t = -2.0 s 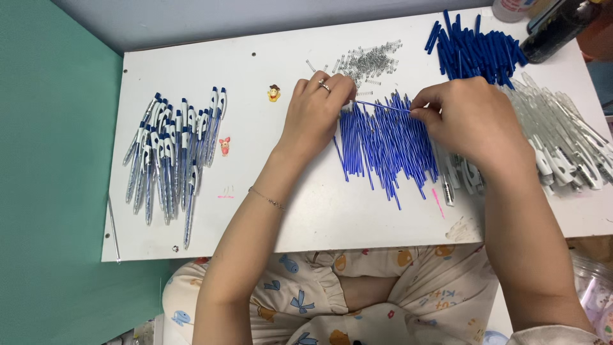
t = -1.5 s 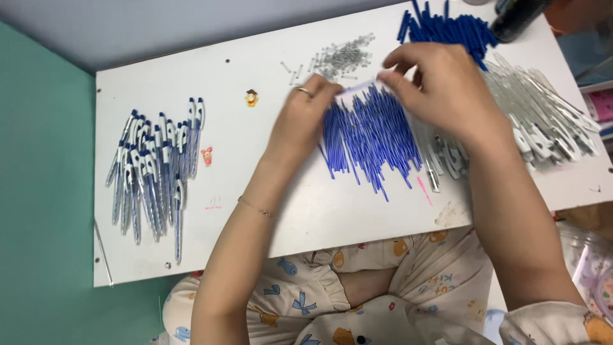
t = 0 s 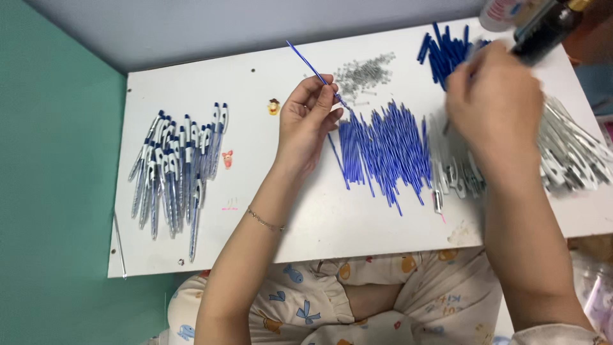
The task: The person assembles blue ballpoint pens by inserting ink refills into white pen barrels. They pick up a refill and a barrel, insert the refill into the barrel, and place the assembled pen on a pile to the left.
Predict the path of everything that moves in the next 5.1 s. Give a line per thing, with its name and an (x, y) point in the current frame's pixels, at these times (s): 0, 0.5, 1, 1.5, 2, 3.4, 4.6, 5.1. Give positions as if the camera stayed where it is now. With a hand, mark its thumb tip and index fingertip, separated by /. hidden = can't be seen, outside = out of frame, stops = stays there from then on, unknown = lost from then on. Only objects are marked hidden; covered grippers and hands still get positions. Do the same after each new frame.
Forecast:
thin blue ink refill: (317, 74) (266, 65) (279, 62) hidden hidden hidden hidden hidden
small metal spring: (345, 103) (305, 76) hidden hidden hidden hidden hidden hidden
clear pen barrel with white clip: (460, 96) (376, 110) (365, 112) (330, 90) (337, 93) (359, 112) (365, 109) (360, 107)
dark blue pen plunger: hidden hidden hidden hidden (428, 39) (393, 74) (385, 86) (371, 86)
left hand: (330, 90)/(332, 81) (282, 72)/(279, 65) (297, 76)/(297, 66) (332, 89)/(351, 70) (344, 90)/(344, 55) (356, 116)/(376, 103) (361, 116)/(385, 104) (357, 111)/(379, 91)
right hand: (465, 64)/(476, 69) (384, 114)/(405, 125) (373, 123)/(396, 132) (341, 122)/(352, 115) (415, 44)/(427, 34) (409, 60)/(411, 47) (390, 83)/(396, 70) (366, 94)/(369, 79)

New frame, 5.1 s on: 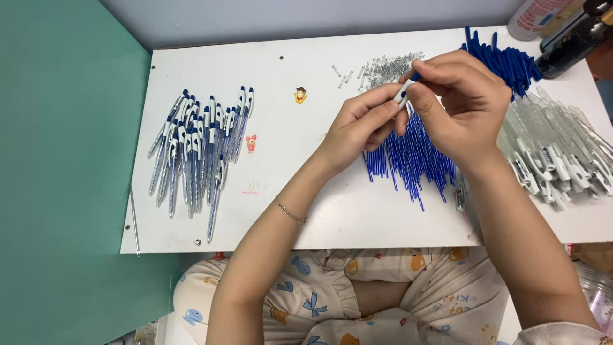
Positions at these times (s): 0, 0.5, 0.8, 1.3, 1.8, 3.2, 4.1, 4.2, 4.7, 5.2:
clear pen barrel with white clip: (399, 99) (327, 96) hidden hidden hidden hidden hidden hidden hidden hidden
thin blue ink refill: hidden hidden hidden hidden (402, 99) (395, 82) (552, 41) (552, 41) (534, 24) (466, 55)
small metal spring: hidden hidden hidden hidden hidden hidden hidden hidden (493, 37) (433, 77)
clear pen barrel with white clip: (459, 184) (459, 184) (459, 184) (459, 184) (459, 184) (459, 184) (472, 193) (473, 195) (449, 106) (417, 102)
left hand: (395, 103)/(418, 85) (338, 97)/(350, 86) (224, 133)/(213, 120) (240, 79)/(246, 76) (346, 93)/(352, 90) (376, 81)/(375, 57) (461, 196)/(464, 203) (464, 199)/(466, 202) (415, 115)/(433, 108) (397, 101)/(411, 89)
right hand: (410, 85)/(416, 70) (421, 65)/(414, 63) (390, 132)/(415, 136) (416, 125)/(436, 143) (405, 99)/(399, 98) (392, 87)/(396, 78) (558, 12)/(586, 19) (554, 6)/(580, 16) (545, 17)/(518, 15) (477, 50)/(440, 53)

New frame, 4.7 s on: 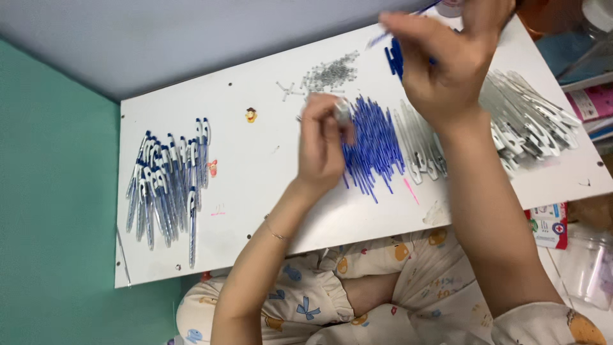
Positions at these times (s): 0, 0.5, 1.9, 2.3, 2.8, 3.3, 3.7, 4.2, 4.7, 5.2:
thin blue ink refill: (402, 24) (351, 64) hidden hidden hidden hidden hidden hidden hidden hidden
small metal spring: (373, 42) (330, 88) hidden hidden hidden hidden hidden hidden hidden hidden
clear pen barrel with white clip: (342, 113) (326, 111) (288, 100) (306, 103) (320, 101) (314, 105) (304, 103) (330, 103) stops
dark blue pen plunger: hidden hidden hidden hidden hidden (358, 60) (322, 100) (354, 58) (347, 69) (348, 79)
left hand: (332, 122)/(346, 113) (316, 112)/(328, 98) (280, 91)/(279, 66) (299, 95)/(302, 71) (316, 101)/(322, 77) (330, 105)/(314, 79) (318, 100)/(304, 81) (332, 109)/(330, 79) (337, 114)/(340, 88) (337, 112)/(336, 87)
right hand: (409, 16)/(386, 20) (357, 59)/(331, 66) (381, 70)/(371, 67) (413, 85)/(412, 80) (419, 77)/(418, 78) (369, 70)/(373, 72) (329, 115)/(334, 109) (351, 60)/(357, 22) (346, 74)/(350, 40) (348, 86)/(356, 60)

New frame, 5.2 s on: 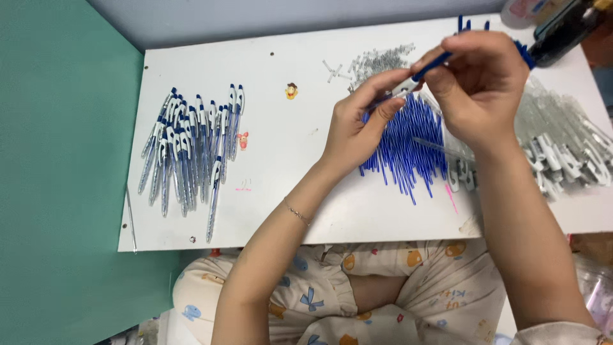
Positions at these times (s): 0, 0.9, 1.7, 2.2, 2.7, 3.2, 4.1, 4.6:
clear pen barrel with white clip: (395, 93) (399, 91) (408, 96) (412, 99) (402, 98) (400, 95) (416, 96) (419, 97)
dark blue pen plunger: (431, 66) (432, 66) (444, 74) (447, 79) (429, 83) (416, 80) (435, 66) (438, 69)
left hand: (402, 100)/(407, 74) (401, 102)/(407, 75) (407, 106)/(417, 78) (408, 107)/(421, 80) (402, 107)/(411, 81) (400, 105)/(407, 74) (414, 117)/(417, 87) (413, 123)/(421, 91)
right hand: (429, 74)/(447, 47) (429, 76)/(446, 51) (443, 76)/(462, 58) (447, 81)/(465, 65) (429, 83)/(438, 66) (417, 86)/(413, 67) (442, 62)/(444, 58) (444, 61)/(441, 60)

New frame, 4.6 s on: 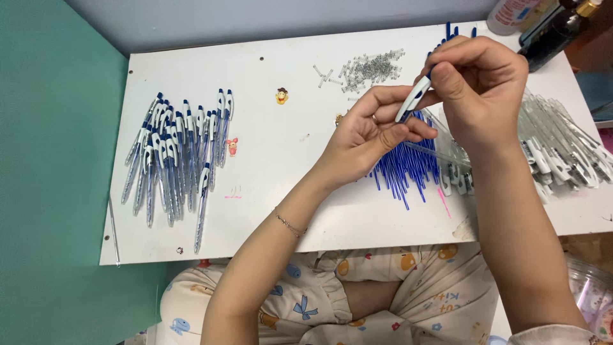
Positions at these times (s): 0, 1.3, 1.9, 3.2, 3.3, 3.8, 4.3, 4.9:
clear pen barrel with white clip: (412, 101) (397, 100) hidden hidden hidden hidden hidden hidden
thin blue ink refill: hidden hidden hidden (399, 111) (395, 100) (389, 104) (385, 100) (384, 103)
left hand: (406, 126)/(413, 94) (400, 116)/(401, 89) (248, 144)/(246, 125) (346, 101)/(350, 97) (343, 98)/(349, 93) (343, 100)/(353, 93) (353, 96)/(361, 96) (363, 100)/(369, 99)
right hand: (436, 65)/(432, 64) (410, 67)/(413, 63) (383, 98)/(384, 85) (408, 115)/(400, 109) (404, 105)/(395, 99) (400, 105)/(386, 99) (402, 103)/(391, 97) (399, 103)/(386, 101)

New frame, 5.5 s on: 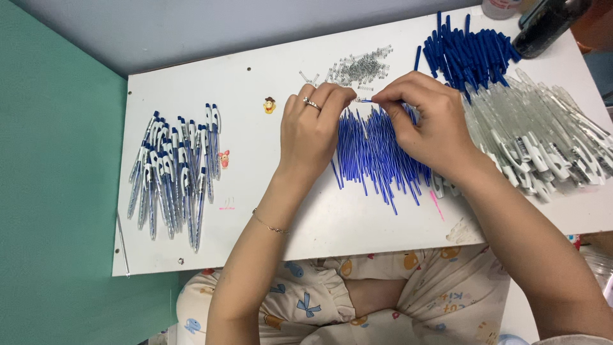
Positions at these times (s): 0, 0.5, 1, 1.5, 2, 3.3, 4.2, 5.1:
thin blue ink refill: (372, 101) (370, 102) (369, 104) (417, 72) (480, 30) (395, 49) hidden hidden
small metal spring: (359, 100) (363, 102) (391, 81) (425, 55) (466, 24) hidden hidden hidden
clear pen barrel with white clip: hidden hidden hidden (451, 158) (458, 161) (374, 80) (358, 109) (376, 121)
dark blue pen plunger: hidden hidden hidden hidden hidden hidden (395, 26) (382, 80)
left hand: (344, 96)/(354, 96) (351, 99)/(360, 101) (346, 99)/(361, 102) (407, 134)/(412, 121) (429, 155)/(424, 148) (359, 110)/(365, 102) (356, 118)/(369, 104) (399, 141)/(389, 127)
right hand: (387, 99)/(374, 100) (385, 99)/(373, 104) (386, 100)/(373, 102) (496, 19)/(498, 26) (487, 28)/(489, 25) (440, 62)/(416, 59) (393, 41)/(385, 31) (375, 93)/(392, 46)

